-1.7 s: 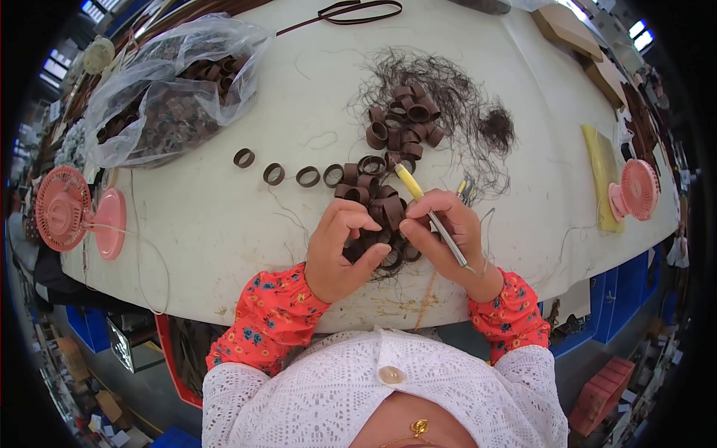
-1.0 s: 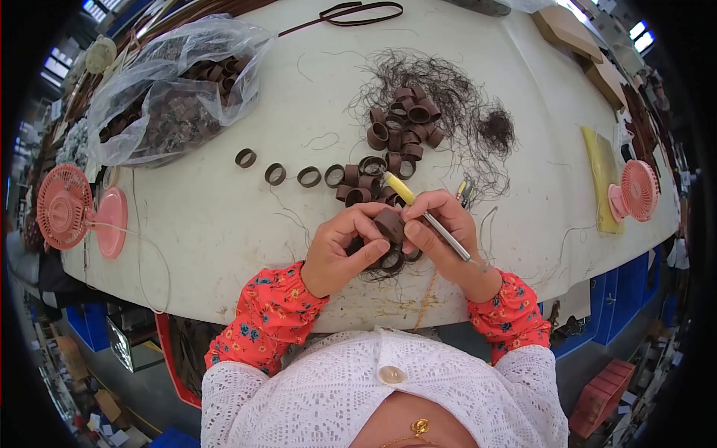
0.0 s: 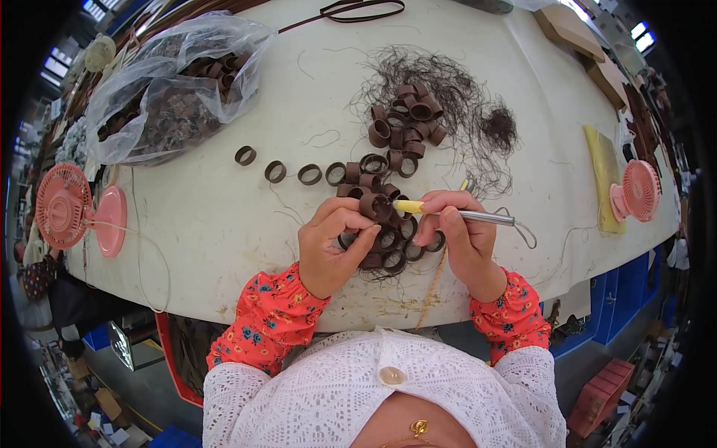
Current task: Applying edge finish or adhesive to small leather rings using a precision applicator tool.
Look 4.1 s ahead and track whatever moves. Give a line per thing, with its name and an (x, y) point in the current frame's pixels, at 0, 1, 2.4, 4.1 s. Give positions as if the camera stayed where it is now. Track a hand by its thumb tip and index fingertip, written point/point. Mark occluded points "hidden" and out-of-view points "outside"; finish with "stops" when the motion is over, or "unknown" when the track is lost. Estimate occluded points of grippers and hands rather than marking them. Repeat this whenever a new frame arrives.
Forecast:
metal applicator pen with yellow tip: (453, 213) (451, 211) (422, 220) hidden
right hand: (449, 213)/(427, 206) (438, 216)/(429, 200) (400, 234)/(403, 218) unknown

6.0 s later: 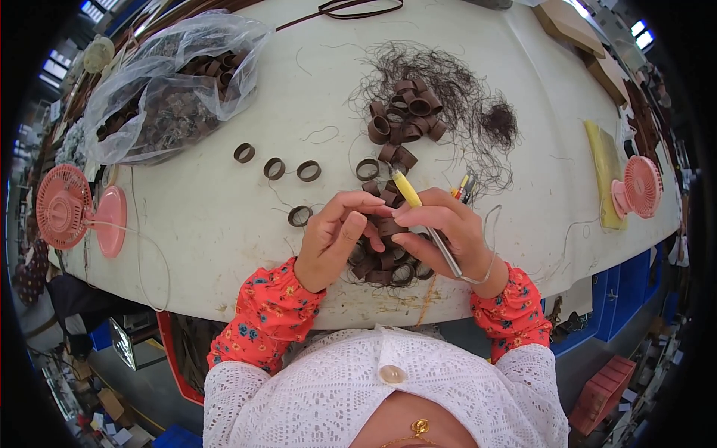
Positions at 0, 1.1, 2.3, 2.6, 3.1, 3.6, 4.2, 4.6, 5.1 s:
metal applicator pen with yellow tip: (426, 221) (457, 208) (451, 208) (450, 207) (427, 214) (429, 216) (434, 203) (455, 207) (450, 207)
brown leather ring: (389, 228) (381, 231) (381, 231) (381, 231) (387, 229) (387, 217) (386, 215) (370, 199) (372, 201)
left hand: (364, 219)/(375, 205) (364, 218)/(365, 215) unknown
right hand: (401, 236)/(403, 216) (445, 212)/(423, 200) unknown

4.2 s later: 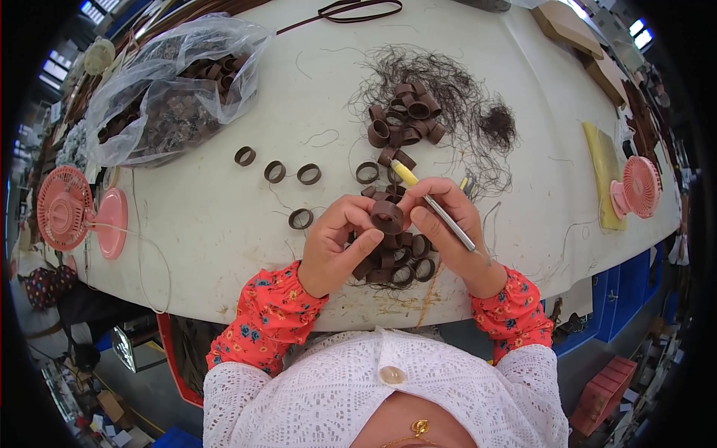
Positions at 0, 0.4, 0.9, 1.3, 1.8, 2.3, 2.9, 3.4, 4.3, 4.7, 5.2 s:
metal applicator pen with yellow tip: (434, 205) (454, 209) (450, 209) (435, 210) (432, 215) (431, 213) (449, 209) (450, 207) (421, 216) stops
brown leather ring: (387, 217) (371, 202) (373, 204) hidden hidden hidden hidden hidden hidden hidden hidden
brown leather ring: hidden (392, 234) (392, 234) (392, 226) (396, 214) (393, 223) (369, 201) (366, 200) hidden hidden hidden
left hand: (378, 236)/(374, 230) (368, 221)/(361, 219) (370, 224)/(363, 220) (378, 244)/(380, 242) (373, 232)/(373, 221) (385, 244)/(381, 238) (368, 222)/(363, 218) (368, 223)/(363, 217) (375, 235)/(378, 228) (376, 231)/(377, 215) (371, 228)/(374, 221)
right hand: (418, 214)/(413, 195) (448, 210)/(425, 204) (440, 210)/(419, 203) (415, 212)/(410, 200) (408, 225)/(414, 211) (417, 222)/(414, 207) (442, 210)/(421, 202) (442, 209)/(422, 200) (402, 234)/(400, 211) (402, 233)/(407, 208) (399, 235)/(405, 215)

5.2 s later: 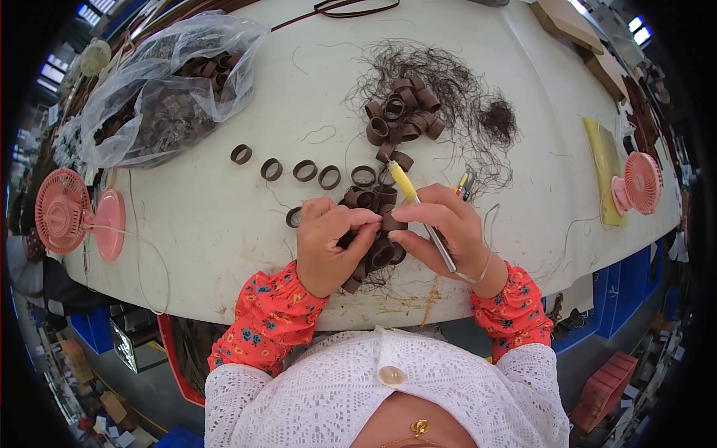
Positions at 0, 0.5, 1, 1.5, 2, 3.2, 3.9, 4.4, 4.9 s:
metal applicator pen with yellow tip: (423, 216) (418, 218) (454, 208) (449, 211) hidden (430, 223) (457, 202) (447, 210) (446, 211)
brown leather ring: (393, 218) (385, 232) (382, 238) (381, 238) (381, 239) (398, 230) (380, 235) stops
right hand: (398, 233)/(404, 212) (397, 238)/(400, 213) (452, 205)/(424, 219) (438, 209)/(415, 225) unknown

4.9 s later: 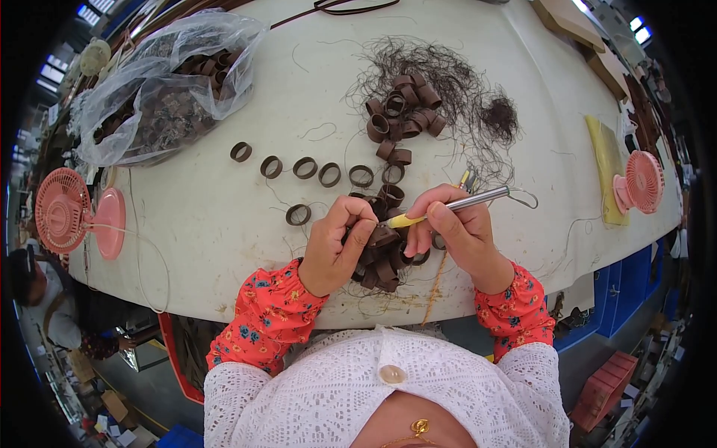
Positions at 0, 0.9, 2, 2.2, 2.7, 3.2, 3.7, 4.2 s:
metal applicator pen with yellow tip: (447, 208) (419, 219) (424, 221) (423, 223) (423, 227) (432, 212) (465, 205) (451, 213)
brown leather ring: (382, 235) (382, 234) (386, 216) (381, 220) (385, 224) (389, 217) (371, 202) (372, 205)
right hand: (437, 207)/(414, 215) (399, 230)/(390, 211) (403, 228)/(408, 218) (401, 231)/(405, 221) (400, 236)/(406, 224) (412, 219)/(418, 203) (458, 199)/(439, 194) (443, 210)/(425, 214)

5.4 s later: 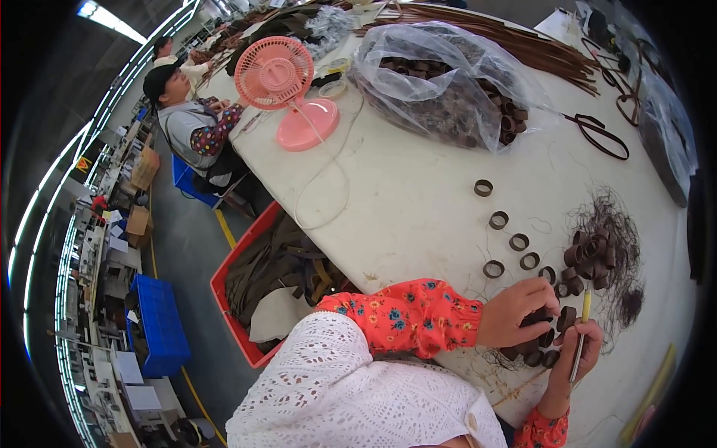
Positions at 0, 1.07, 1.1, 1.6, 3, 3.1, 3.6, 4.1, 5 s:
metal applicator pen with yellow tip: (583, 334) (571, 338) (571, 339) (574, 340) (567, 340) (571, 339) (579, 335) (593, 331) (583, 341)
brown leather ring: (566, 319) (555, 327) (555, 327) (555, 328) (550, 327) (552, 327) (555, 331) (552, 308) (543, 299)
left hand: (544, 328)/(551, 314) (545, 334)/(540, 326) (545, 334)/(540, 326) (542, 331)/(539, 326) (539, 332)/(535, 327) (539, 330)/(535, 325) (542, 331)/(536, 328) (536, 318)/(537, 313) (526, 311)/(530, 305)
right hand: (571, 329)/(577, 326) (559, 337)/(565, 333) (559, 337)/(565, 333) (565, 335)/(569, 333) (554, 337)/(560, 335) (557, 336)/(563, 334) (569, 335)/(573, 331) (589, 337)/(592, 316) (587, 340)/(574, 329)

